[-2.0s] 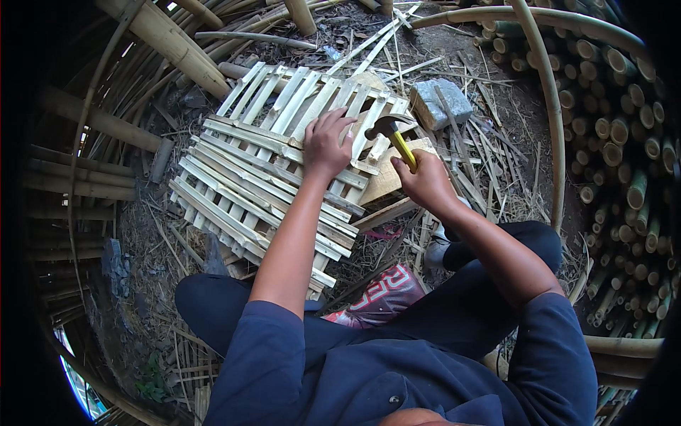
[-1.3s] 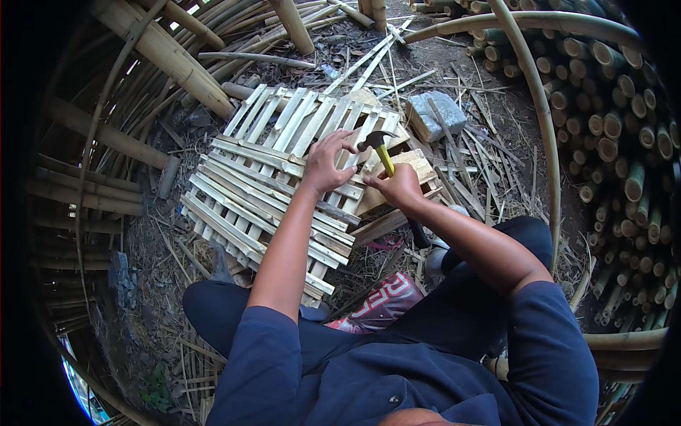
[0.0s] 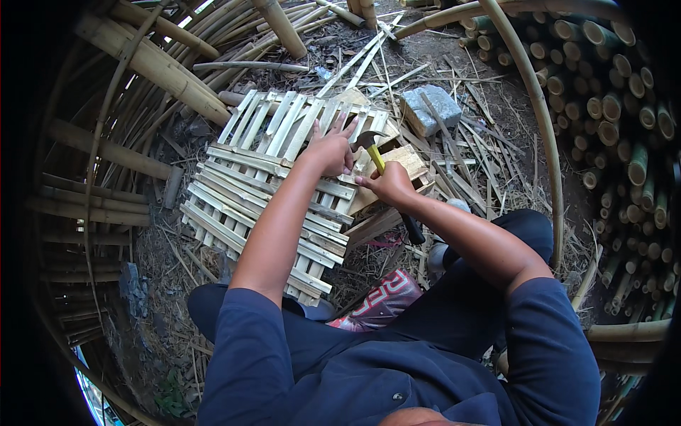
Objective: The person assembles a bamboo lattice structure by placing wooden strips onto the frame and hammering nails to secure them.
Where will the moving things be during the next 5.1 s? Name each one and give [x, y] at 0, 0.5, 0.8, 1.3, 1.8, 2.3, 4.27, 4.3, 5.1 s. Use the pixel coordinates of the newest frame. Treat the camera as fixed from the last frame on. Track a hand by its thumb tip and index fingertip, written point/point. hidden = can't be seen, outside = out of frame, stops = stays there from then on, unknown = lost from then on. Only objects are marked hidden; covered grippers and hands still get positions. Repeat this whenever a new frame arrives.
claw hammer with yellow and black handle: [380, 165] [372, 164] [377, 156] [406, 139] [392, 154] [401, 166] [400, 161] [401, 160] [391, 180]
left hand: [338, 172]/[346, 172] [346, 169]/[349, 156] [353, 211]/[344, 160] [338, 191]/[340, 157] [336, 194]/[338, 158] [338, 196]/[339, 158] [341, 142]/[337, 140] [340, 142]/[336, 140] [327, 141]/[328, 142]
right hand: [355, 182]/[377, 185] [350, 182]/[370, 186] [359, 159]/[372, 171] [408, 147]/[412, 151] [394, 159]/[398, 161] [356, 186]/[358, 182] [413, 174]/[416, 169] [415, 174]/[417, 169] [402, 192]/[415, 199]

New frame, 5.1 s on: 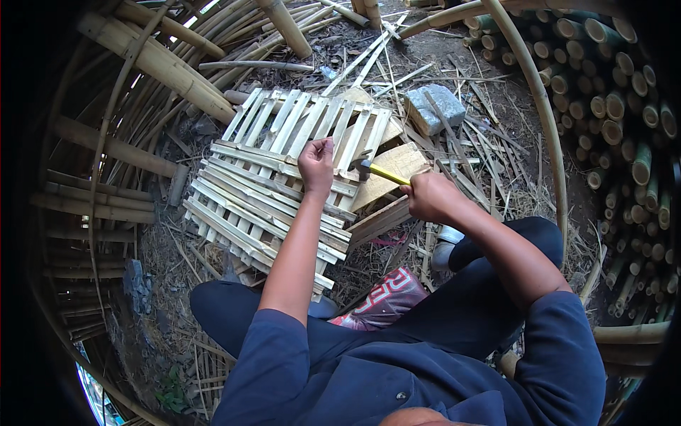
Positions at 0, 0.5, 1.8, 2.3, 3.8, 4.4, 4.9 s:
left hand: [330, 140]/[330, 140] [351, 171]/[348, 166] [355, 177]/[349, 179] [354, 178]/[346, 182] [353, 177]/[351, 173] [354, 177]/[350, 173] [357, 175]/[345, 179]

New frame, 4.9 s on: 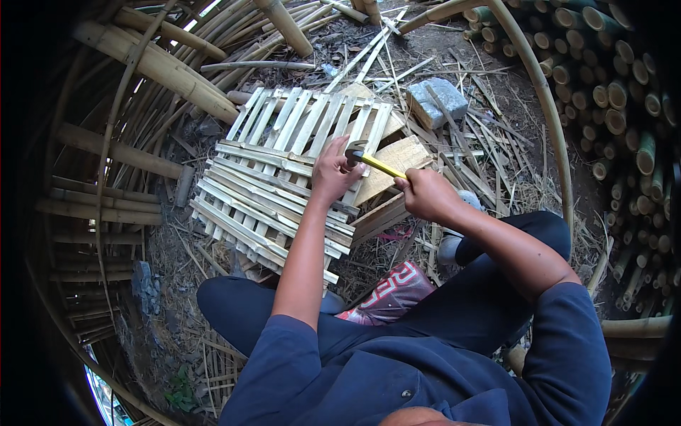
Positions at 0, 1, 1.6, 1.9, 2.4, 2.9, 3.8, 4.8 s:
claw hammer with yellow and black handle: [387, 169] [389, 170] [392, 175] [392, 170] [392, 174] [391, 177] [407, 138] [397, 159]
left hand: [362, 168]/[350, 173] [363, 169]/[351, 177] [364, 169]/[350, 178] [364, 169]/[350, 178] [365, 170]/[350, 177] [364, 169]/[350, 177] [349, 159]/[348, 158] [321, 135]/[320, 119]
right hand: [399, 181]/[410, 190] [400, 185]/[411, 192] [401, 187]/[412, 193] [401, 187]/[411, 192] [400, 190]/[411, 195] [399, 191]/[411, 198] [411, 150]/[428, 159] [409, 170]/[424, 184]

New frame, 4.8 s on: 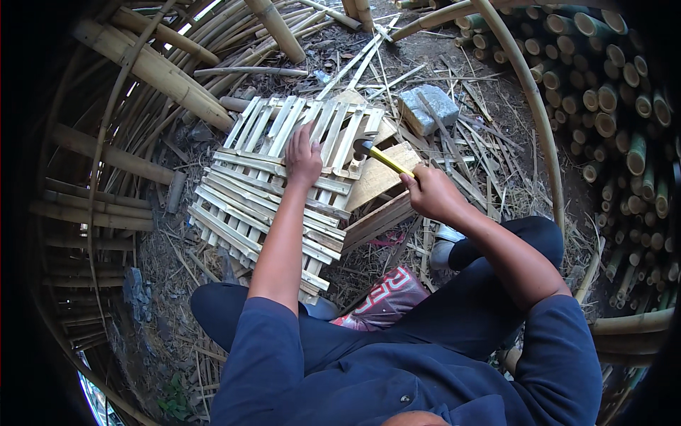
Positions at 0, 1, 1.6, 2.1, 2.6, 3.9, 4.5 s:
claw hammer with yellow and black handle: [394, 165] [392, 167] [394, 184] [397, 190] [400, 168] [372, 125] [315, 174]
left hand: [319, 141]/[318, 125] [326, 147]/[324, 128] [326, 148]/[323, 128] [326, 148]/[324, 129] [325, 147]/[325, 130] [332, 196]/[331, 146] [320, 207]/[308, 183]
right hand: [405, 177]/[420, 190] [402, 184]/[417, 195] [405, 196]/[419, 204] [406, 201]/[417, 206] [409, 183]/[420, 195] [376, 139]/[390, 162] [330, 183]/[340, 180]

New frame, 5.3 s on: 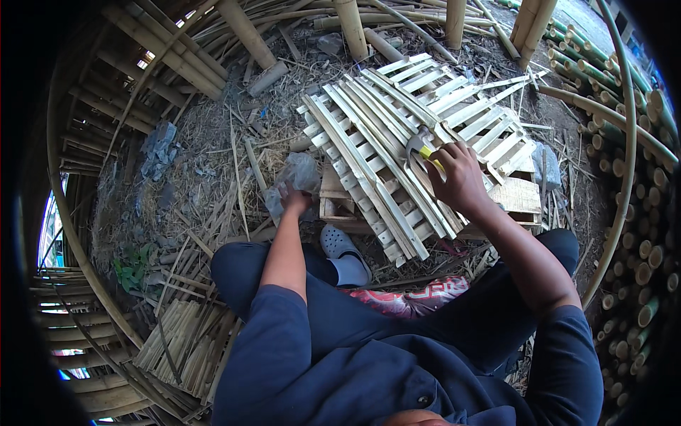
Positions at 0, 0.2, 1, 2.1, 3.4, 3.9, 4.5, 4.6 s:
clear plastic bag of nails: [294, 183] [284, 186] [367, 103] [395, 159] [389, 149] [393, 150] [411, 156] [407, 159]
left hand: [311, 196]/[306, 195] [308, 206]/[301, 203] [425, 193]/[427, 155] [390, 193]/[392, 181] [392, 196]/[382, 187] [392, 193]/[390, 173] [389, 173]/[369, 126] [383, 167]/[369, 133]
right hand: [430, 165]/[434, 160] [427, 170]/[430, 163] [475, 129]/[476, 129] [416, 173]/[412, 167] [396, 163]/[399, 159] [404, 151]/[407, 148] [418, 125]/[420, 129] [417, 122]/[417, 126]

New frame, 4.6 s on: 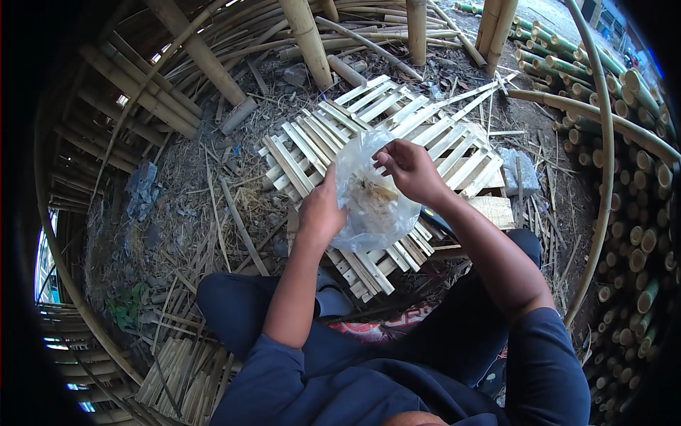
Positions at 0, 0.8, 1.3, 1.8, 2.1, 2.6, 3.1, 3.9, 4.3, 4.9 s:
claw hammer with yellow and black handle: [426, 213] [426, 213] [426, 213] [426, 213] [426, 213] [426, 213] [416, 205] [458, 204] [486, 218] [528, 232]
clear plastic bag of nails: [372, 194] [240, 177] [284, 218] [281, 229] stops
small metal nail: hidden hidden hidden [385, 180] [393, 191] [391, 196] [380, 181] [410, 191] [433, 205] [433, 185]
left hand: [350, 204]/[334, 171] [214, 200]/[214, 195] [286, 232]/[289, 236] [338, 181]/[335, 165] [395, 202]/[395, 190] [391, 201]/[391, 190] [380, 184]/[378, 175] [408, 196]/[407, 190] [434, 206]/[430, 204] [435, 189]/[430, 185]
right hand: [377, 157]/[379, 159] [403, 162]/[403, 160] [396, 174]/[398, 171] [383, 185]/[384, 191] [392, 187]/[394, 192] [445, 159]/[446, 165] [424, 220]/[438, 217] [418, 196]/[409, 208] [434, 207]/[448, 220] [480, 220]/[479, 233]

